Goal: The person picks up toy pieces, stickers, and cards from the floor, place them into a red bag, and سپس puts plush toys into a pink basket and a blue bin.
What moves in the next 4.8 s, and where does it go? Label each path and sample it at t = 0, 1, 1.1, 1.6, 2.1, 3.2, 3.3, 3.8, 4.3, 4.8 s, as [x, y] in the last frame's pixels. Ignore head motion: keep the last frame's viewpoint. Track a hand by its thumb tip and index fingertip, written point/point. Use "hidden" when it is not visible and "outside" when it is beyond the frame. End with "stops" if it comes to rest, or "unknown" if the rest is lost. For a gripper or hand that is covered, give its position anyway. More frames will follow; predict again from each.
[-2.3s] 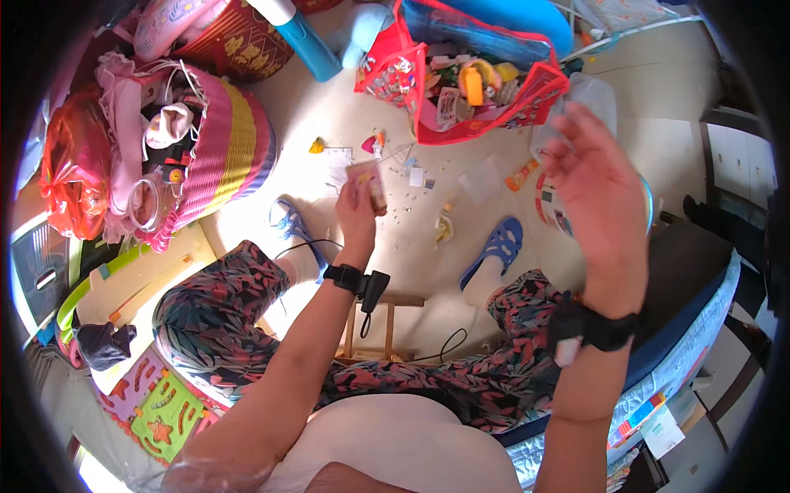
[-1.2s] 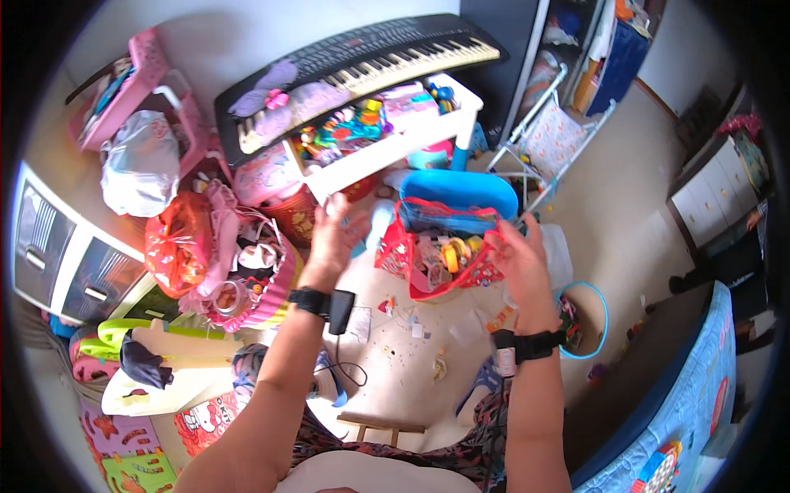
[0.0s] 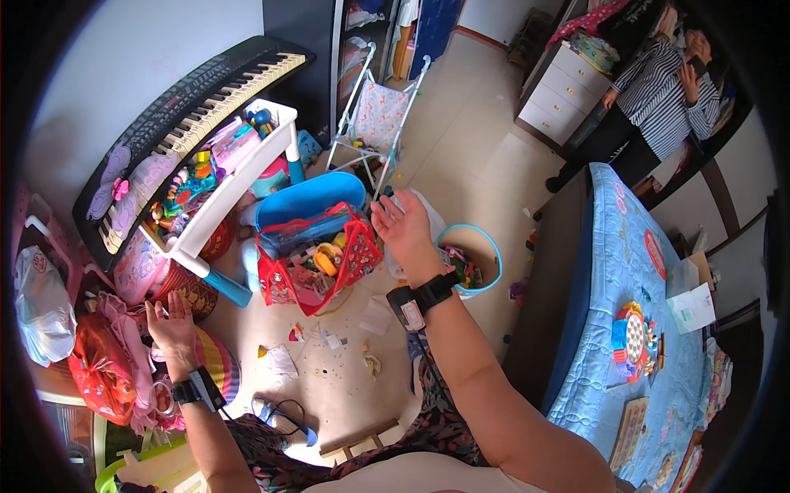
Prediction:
short white stick: [396, 207] hidden hidden hidden hidden [411, 196] [406, 198] [395, 206] [383, 215] [371, 225]
left hand: [145, 296]/[159, 294] [177, 290]/[175, 301] [177, 293]/[175, 304] [183, 292]/[177, 296] [167, 283]/[169, 274] [164, 287]/[167, 281] [161, 285]/[167, 281] [167, 301]/[159, 291] [186, 286]/[168, 272] [245, 277]/[233, 267]
right hand: [408, 187]/[395, 188] [385, 196]/[407, 206] [382, 198]/[402, 211] [393, 194]/[395, 201] [406, 193]/[417, 192] [407, 185]/[404, 188] [402, 186]/[399, 189] [399, 176]/[438, 154] [374, 190]/[376, 180] [367, 196]/[365, 198]

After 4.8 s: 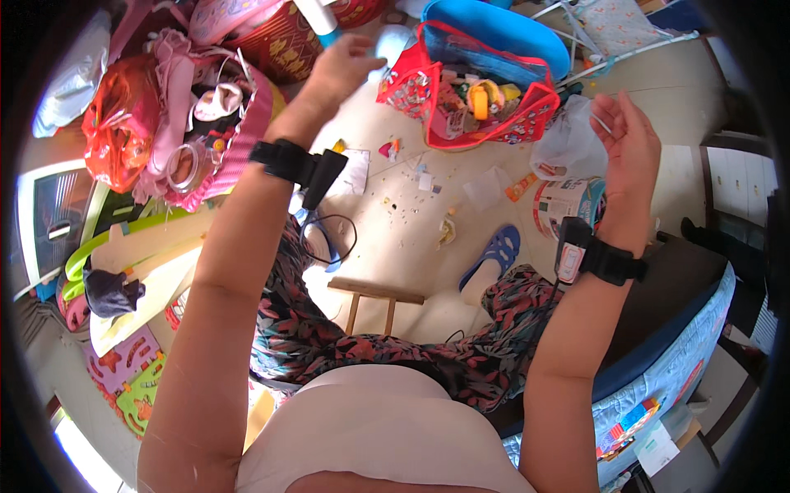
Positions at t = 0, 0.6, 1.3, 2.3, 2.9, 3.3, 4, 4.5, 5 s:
red toy bag with clear panel: [470, 97] [473, 101] [430, 143] [419, 139] [419, 150] [396, 132] stops
short white stick: [601, 123] [609, 111] [602, 115] hidden hidden hidden hidden [699, 277] [605, 185]
thin pale stick: hidden hidden hidden hidden hidden hidden [195, 96] [250, 72] [240, 74]
left hand: [386, 58]/[373, 40] [432, 46]/[423, 44] [358, 57]/[352, 45] [467, 228]/[472, 212] [413, 104]/[419, 95] [275, 128]/[278, 120] [212, 91]/[254, 80] [286, 67]/[296, 66] [270, 83]/[282, 82]
right hand: [625, 95]/[616, 93] [626, 99]/[622, 93] [614, 96]/[608, 90] [599, 98]/[592, 94] [438, 229]/[431, 191] [531, 133]/[526, 129] [590, 133]/[580, 124] [712, 261]/[711, 254] [626, 162]/[621, 158]

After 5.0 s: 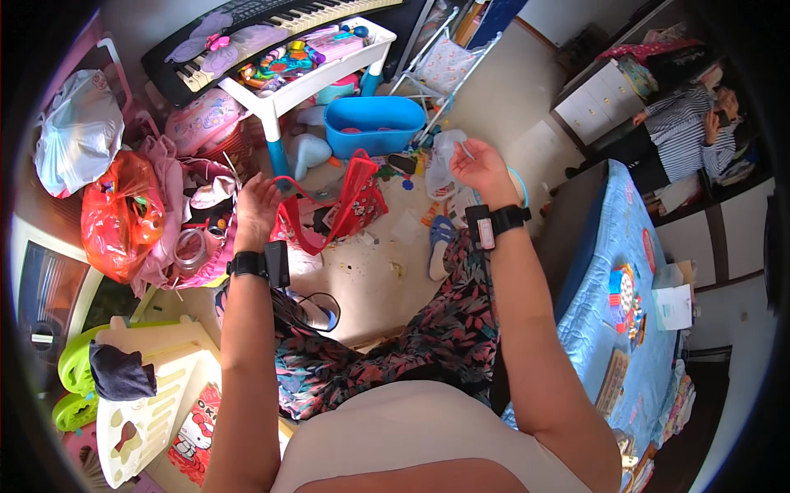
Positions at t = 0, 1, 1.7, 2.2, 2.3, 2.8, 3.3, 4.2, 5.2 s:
short white stick: [467, 150] [390, 134] hidden hidden hidden hidden hidden hidden hidden
thin pale stick: [231, 166] [247, 148] [320, 184] hidden hidden hidden hidden hidden hidden
left hand: [255, 170]/[260, 171] [259, 167]/[255, 160] [343, 204]/[343, 201] [355, 208]/[353, 214] [361, 197]/[360, 201] [258, 147]/[259, 159] [359, 163]/[356, 158] [396, 256]/[393, 243] [409, 195]/[403, 192]
right hand: [470, 133]/[466, 133] [390, 122]/[384, 126] [413, 87]/[407, 91] [471, 118]/[478, 128] [483, 116]/[488, 124] [484, 84]/[476, 83] [431, 93]/[436, 100] [484, 92]/[476, 92] [490, 105]/[482, 101]

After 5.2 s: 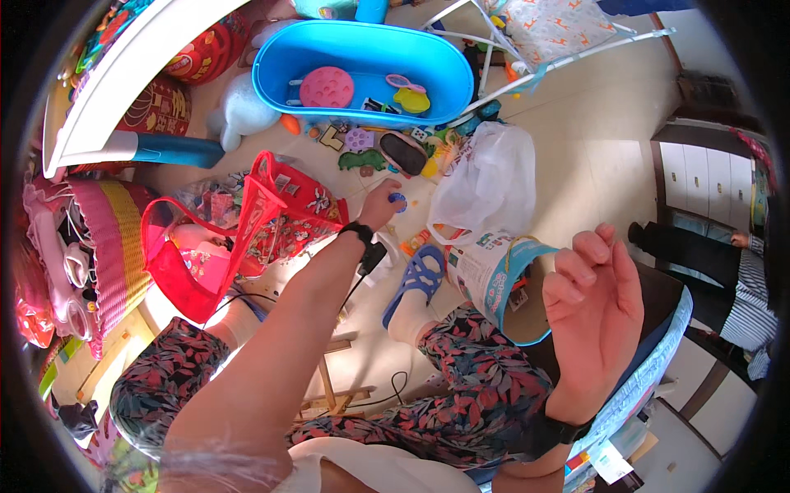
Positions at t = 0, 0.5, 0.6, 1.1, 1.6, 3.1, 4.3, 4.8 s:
white plastic bag with red print: [485, 182] [500, 175] [501, 176] [495, 173] [339, 163] hidden hidden hidden
blue gear-shaped toy piece: [397, 201] [400, 174] [400, 168] [405, 121] hidden hidden hidden hidden
short white stick: hidden [629, 254] [626, 256] [613, 265] hidden hidden hidden hidden
left hand: [403, 202]/[395, 192] [491, 164]/[482, 151] [488, 155]/[481, 154] [405, 99]/[408, 111] [230, 164]/[228, 179] unknown
right hand: [621, 245]/[612, 225] [622, 258]/[619, 240] [626, 260]/[623, 242] [647, 253]/[645, 240] [474, 198]/[532, 131] unknown

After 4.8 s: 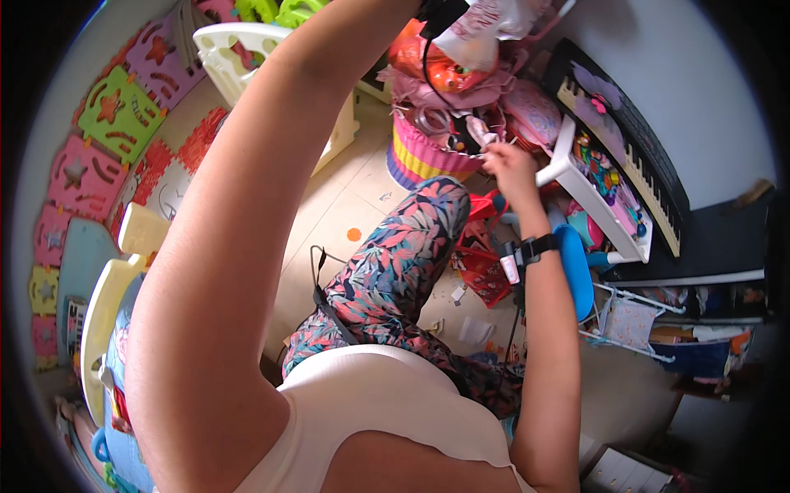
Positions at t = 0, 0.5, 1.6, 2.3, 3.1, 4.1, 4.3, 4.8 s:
red toy bag with clear panel: [481, 256] [481, 256] [481, 256] [486, 247] [470, 255] [443, 263] stops
white plastic bag with red print: [491, 27] [373, 138] [336, 157] stops
light blue round-headed plush: [523, 218] [523, 218] [523, 218] [523, 218] [523, 218] [560, 237] [574, 277] [561, 306]
left hand: outside [371, 114]/[367, 102] [350, 234]/[346, 230] [457, 210]/[469, 204] [492, 229]/[494, 221] [553, 237]/[561, 221] [578, 257]/[579, 257] [550, 224]/[565, 225]
right hand: [488, 153]/[485, 148] [496, 160]/[487, 146] [544, 271]/[544, 275] [538, 290]/[541, 280] [616, 307]/[613, 288] [549, 309]/[558, 302] [575, 291]/[574, 282] [567, 315]/[570, 314]

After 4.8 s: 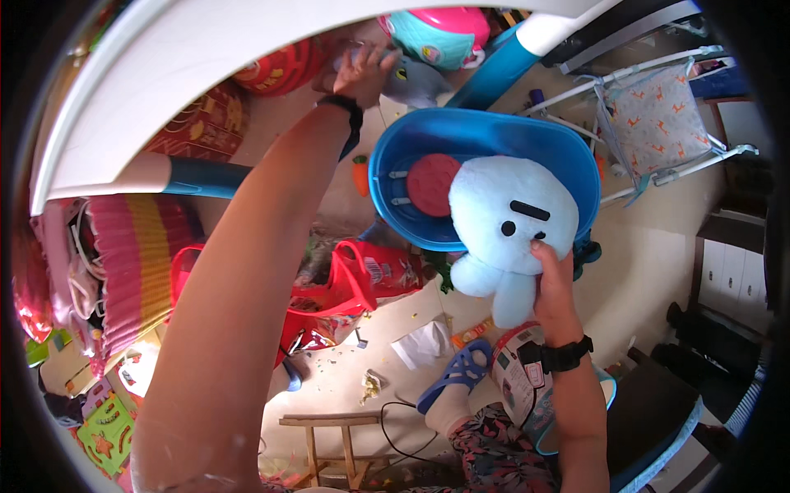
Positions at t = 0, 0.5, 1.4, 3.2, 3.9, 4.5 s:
light blue round-headed plush: [511, 228] [500, 213] hidden hidden [34, 190] [34, 190]
grey cat plush: [405, 79] [368, 89] hidden [71, 294] stops
left hand: [375, 80]/[397, 53] [364, 117]/[338, 95] unknown

